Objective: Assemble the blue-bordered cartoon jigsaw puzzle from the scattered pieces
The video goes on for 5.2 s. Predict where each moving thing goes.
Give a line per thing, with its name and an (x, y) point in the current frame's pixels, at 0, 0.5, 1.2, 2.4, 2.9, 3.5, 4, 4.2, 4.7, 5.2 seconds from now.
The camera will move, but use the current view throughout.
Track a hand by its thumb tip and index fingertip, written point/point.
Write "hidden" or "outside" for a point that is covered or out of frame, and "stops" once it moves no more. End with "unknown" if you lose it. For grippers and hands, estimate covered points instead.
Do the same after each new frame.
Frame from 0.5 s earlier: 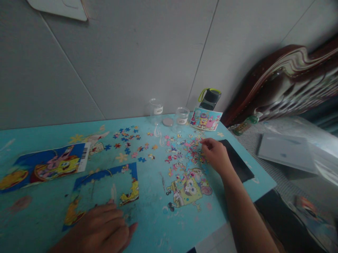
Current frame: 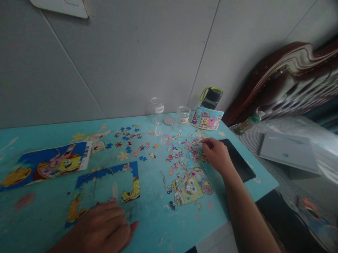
right hand: (205, 145)/(201, 144) (204, 144)/(201, 143) (203, 143)/(200, 142) (202, 144)/(199, 143) (202, 144)/(199, 143) (201, 144)/(198, 143) (200, 145)/(199, 144) (199, 145)/(199, 144) (174, 151)/(172, 149) (152, 157)/(152, 155)

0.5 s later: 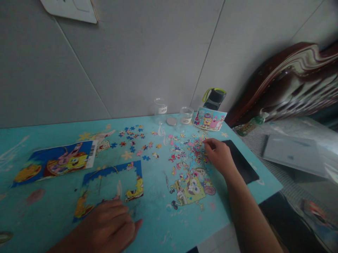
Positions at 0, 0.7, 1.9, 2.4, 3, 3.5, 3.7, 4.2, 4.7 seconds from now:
right hand: (207, 145)/(204, 144) (206, 144)/(203, 143) (205, 145)/(201, 143) (205, 145)/(201, 144) (204, 145)/(200, 144) (202, 146)/(201, 145) (201, 146)/(201, 145) (177, 152)/(175, 149) (155, 156)/(156, 155)

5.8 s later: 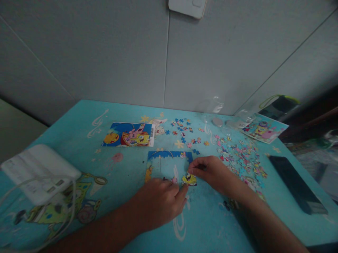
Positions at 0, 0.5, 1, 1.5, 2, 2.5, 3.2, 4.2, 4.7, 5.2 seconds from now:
orange-yellow puzzle piece: (206, 143) (206, 143) (206, 143) (206, 143) (205, 145) (174, 170) (155, 171) (153, 172) (156, 172) (153, 173)
left hand: (184, 198)/(187, 189) (184, 200)/(187, 188) (179, 198)/(187, 187) (181, 198)/(189, 188) (179, 198)/(189, 187) (183, 200)/(189, 190) (141, 172)/(138, 169) (147, 185)/(150, 165) stops
right hand: (191, 171)/(190, 175) (189, 171)/(190, 173) (212, 145)/(210, 149) (213, 146)/(210, 142) (208, 146)/(208, 145) (179, 168)/(176, 170) (158, 171)/(157, 173) (157, 171)/(153, 171) (163, 172)/(153, 170) (157, 175)/(152, 168)

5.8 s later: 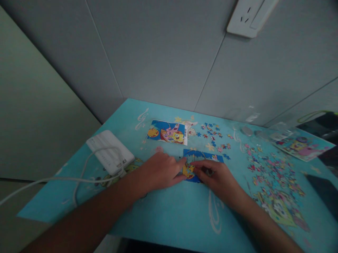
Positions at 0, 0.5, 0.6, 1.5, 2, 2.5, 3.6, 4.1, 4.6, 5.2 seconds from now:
right hand: (196, 170)/(189, 166) (195, 171)/(187, 167) (195, 171)/(187, 167) (197, 165)/(196, 165) (195, 168)/(193, 170) (193, 170)/(191, 171) (195, 169)/(190, 169) (209, 168)/(203, 165) (209, 173)/(202, 171) (208, 175)/(202, 175)

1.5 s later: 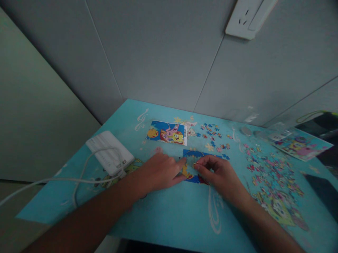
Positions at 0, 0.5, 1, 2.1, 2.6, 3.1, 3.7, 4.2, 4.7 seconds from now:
orange-yellow puzzle piece: (195, 165) (192, 169) (190, 171) stops
right hand: (196, 165)/(196, 165) (195, 169)/(193, 170) (193, 170)/(190, 172) (195, 169)/(190, 169) (209, 168)/(203, 166) (209, 173)/(201, 171) (207, 175)/(202, 175) (220, 165)/(212, 159) (229, 138)/(230, 138)

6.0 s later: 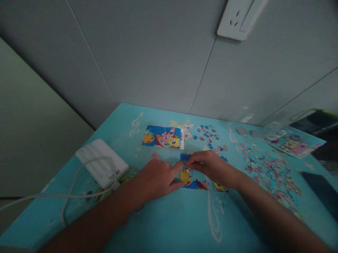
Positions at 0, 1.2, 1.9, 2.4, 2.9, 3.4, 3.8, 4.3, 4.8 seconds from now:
pink and yellow puzzle piece: (187, 165) (218, 165) (214, 173) (211, 173) (214, 175) (214, 176) stops
right hand: (188, 166)/(185, 169) (222, 166)/(218, 168) (220, 171)/(216, 176) (218, 173)/(210, 175) (220, 168)/(212, 167) (219, 176)/(214, 178) (222, 170)/(216, 170) (219, 177)/(214, 177) (221, 176)/(216, 175)

